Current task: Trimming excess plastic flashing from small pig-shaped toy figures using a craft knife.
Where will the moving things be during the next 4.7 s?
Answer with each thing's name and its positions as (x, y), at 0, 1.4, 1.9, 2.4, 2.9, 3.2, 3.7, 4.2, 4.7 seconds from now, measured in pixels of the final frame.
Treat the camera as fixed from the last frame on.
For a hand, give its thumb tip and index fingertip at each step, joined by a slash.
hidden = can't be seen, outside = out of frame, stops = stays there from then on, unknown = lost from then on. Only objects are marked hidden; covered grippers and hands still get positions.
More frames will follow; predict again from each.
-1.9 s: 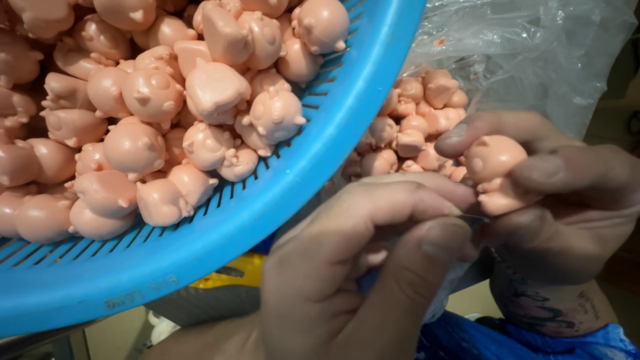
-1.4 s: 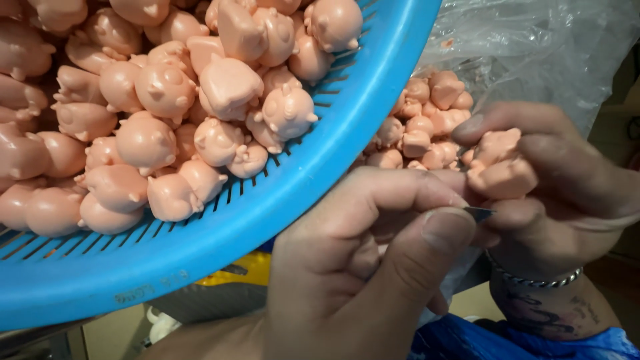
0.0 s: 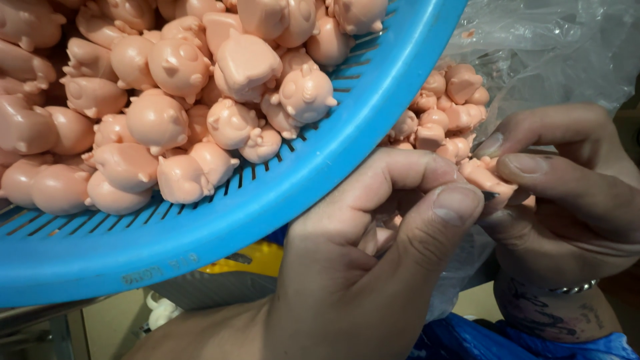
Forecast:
craft knife blade: (487, 196) (471, 188) (469, 185) (469, 184) (467, 182) (473, 189) (474, 187) (473, 184) (479, 188)
pink pig toy figure: (487, 178) (474, 179) stops
left hand: (460, 211)/(468, 193) (449, 197)/(461, 192) (443, 201)/(456, 187) (439, 197)/(448, 187) (437, 198)/(445, 188) (436, 199)/(445, 188) (438, 199)/(446, 189) (438, 202)/(447, 191) (439, 205)/(447, 194)
right hand: (473, 209)/(510, 163) (464, 200)/(488, 159) (467, 198)/(490, 156) (470, 199)/(489, 154) (466, 194)/(488, 155) (472, 204)/(490, 153) (467, 200)/(485, 151) (467, 193)/(488, 154) (472, 199)/(490, 153)

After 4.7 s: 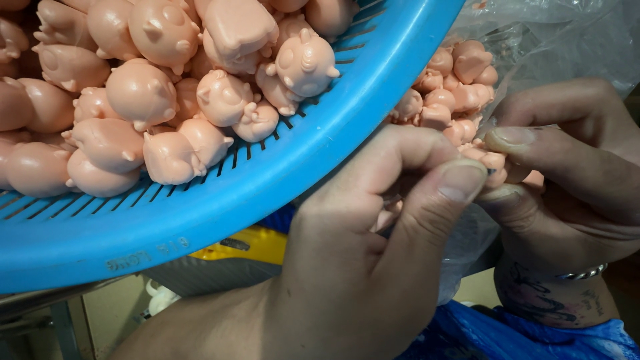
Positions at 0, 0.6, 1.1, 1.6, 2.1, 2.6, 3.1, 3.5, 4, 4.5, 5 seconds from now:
craft knife blade: (490, 172) (491, 173) (495, 176) (489, 171) (497, 183) (508, 191) (514, 193) (522, 193) (510, 183) (493, 174) (495, 169)
pink pig toy figure: (484, 165) (483, 162) (485, 163) (485, 166) (506, 163) (531, 175) (550, 178) (535, 176) (531, 158) (500, 170) (512, 172)
left hand: (444, 191)/(454, 179) (449, 189)/(456, 181) (454, 194)/(457, 185) (444, 195)/(448, 186) (458, 197)/(460, 187) (474, 203)/(476, 187) (485, 205)/(484, 184) (495, 207)/(479, 190) (482, 194)/(478, 179) (465, 185)/(469, 176) (462, 179)/(474, 177)
right hand: (478, 187)/(499, 137) (473, 183)/(499, 139) (482, 192)/(500, 143) (478, 190)/(496, 142) (507, 192)/(526, 126) (499, 194)/(528, 148) (555, 138)/(565, 137) (602, 153)/(598, 128) (491, 195)/(566, 135) (472, 202)/(546, 161) (509, 215)/(549, 170)

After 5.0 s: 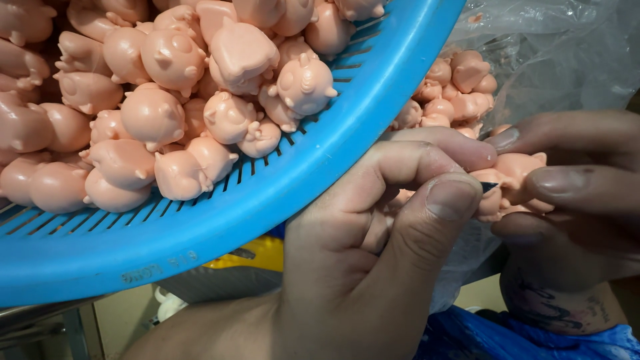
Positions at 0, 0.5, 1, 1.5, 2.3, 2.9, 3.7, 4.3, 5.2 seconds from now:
craft knife blade: (487, 186) (501, 188) (488, 185) (499, 198) (503, 201) (507, 204) (489, 186) (473, 174) (469, 171)
pink pig toy figure: (508, 183) (515, 185) (497, 179) (501, 177) (465, 127) stops
pink pig toy figure: hidden hidden hidden hidden (567, 131) (520, 167) (492, 162) (496, 187) (493, 186)
pink pig toy figure: hidden hidden hidden hidden (604, 204) (538, 227) hidden hidden hidden
left hand: (456, 196)/(468, 192) (462, 195)/(478, 186) (459, 196)/(475, 185) (470, 208)/(473, 199) (485, 223)/(461, 204) (477, 222)/(476, 198) (457, 211)/(462, 186) (436, 189)/(450, 152) (455, 195)/(465, 157)
right hand: (508, 223)/(546, 179) (527, 201)/(534, 146) (500, 200)/(505, 150) (515, 197)/(511, 142) outside/(576, 70) (558, 186)/(518, 121) (484, 203)/(499, 120) (476, 209)/(497, 161) (472, 214)/(489, 154)

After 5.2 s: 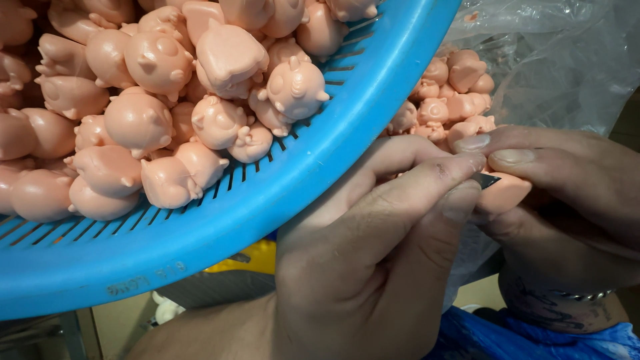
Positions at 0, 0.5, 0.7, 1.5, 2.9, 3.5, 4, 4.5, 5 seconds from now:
craft knife blade: (485, 180) (493, 187) (491, 181) (493, 184) (515, 177) (512, 176) (568, 223) (593, 240) (558, 231)
pink pig toy figure: (503, 191) (503, 187) (504, 188) (503, 190) (515, 188) (524, 173) (565, 183) (570, 189) (568, 179)
pink pig toy figure: hidden hidden hidden hidden (502, 235) (506, 223) (563, 246) hidden hidden
left hand: (471, 204)/(481, 165) (488, 210)/(493, 174) (489, 213)/(494, 176) (506, 221)/(507, 183) (516, 235)/(512, 202) (516, 231)/(506, 204) (549, 230)/(545, 204) (569, 252)/(595, 239) (584, 229)/(584, 222)
right hand: (481, 218)/(499, 158) (481, 220)/(500, 152) (487, 218)/(501, 154) (483, 221)/(497, 153) (553, 210)/(515, 129) (530, 215)/(509, 123) (579, 162)/(548, 149) (608, 139)/(606, 131) (614, 218)/(576, 116)

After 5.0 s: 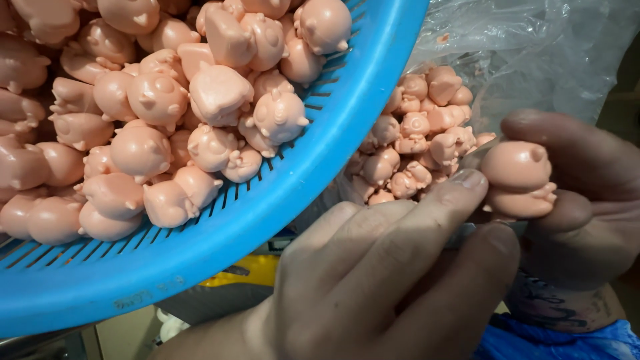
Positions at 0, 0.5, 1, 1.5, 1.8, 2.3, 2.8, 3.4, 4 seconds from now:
craft knife blade: (485, 229) (497, 231) (499, 232) (497, 235) (496, 235) (496, 232) (497, 236) (495, 234) (493, 231)
pink pig toy figure: (518, 180) (511, 189) (506, 189) (505, 194) (504, 194) (504, 200) (504, 197) (500, 198) (499, 198)
left hand: (507, 225)/(501, 220) (507, 236)/(502, 232) (504, 237)/(503, 233) (503, 239)/(507, 239) (505, 240)/(505, 237) (503, 238)/(503, 233) stops
right hand: (556, 213)/(521, 123) (512, 182)/(518, 145) (522, 190)/(508, 137) (516, 192)/(512, 141) (505, 197)/(511, 139) (510, 200)/(512, 149) (504, 198)/(514, 142) (507, 199)/(513, 144) (502, 201)/(506, 148)

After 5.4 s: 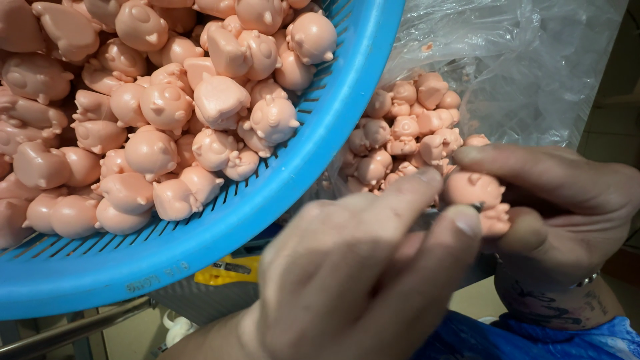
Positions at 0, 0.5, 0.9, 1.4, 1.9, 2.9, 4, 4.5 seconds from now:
craft knife blade: (470, 208) (466, 212) (459, 218) (457, 219) (453, 212) (434, 199) (439, 200) (442, 201)
pink pig toy figure: (477, 202) (481, 196) (477, 203) (475, 202) (467, 196) (467, 194) (486, 167) (470, 186)
left hand: (458, 203)/(464, 198) (467, 234)/(467, 208) (468, 243)/(472, 214) (454, 247)/(467, 218) (432, 243)/(452, 220) (431, 236)/(451, 205) (413, 217)/(406, 194) (429, 215)/(428, 198)
right hand: (490, 215)/(481, 155) (503, 206)/(483, 150) (498, 217)/(475, 156) (491, 205)/(472, 158) (477, 222)/(465, 155) (521, 198)/(470, 146) (507, 192)/(451, 142) (449, 201)/(456, 150)

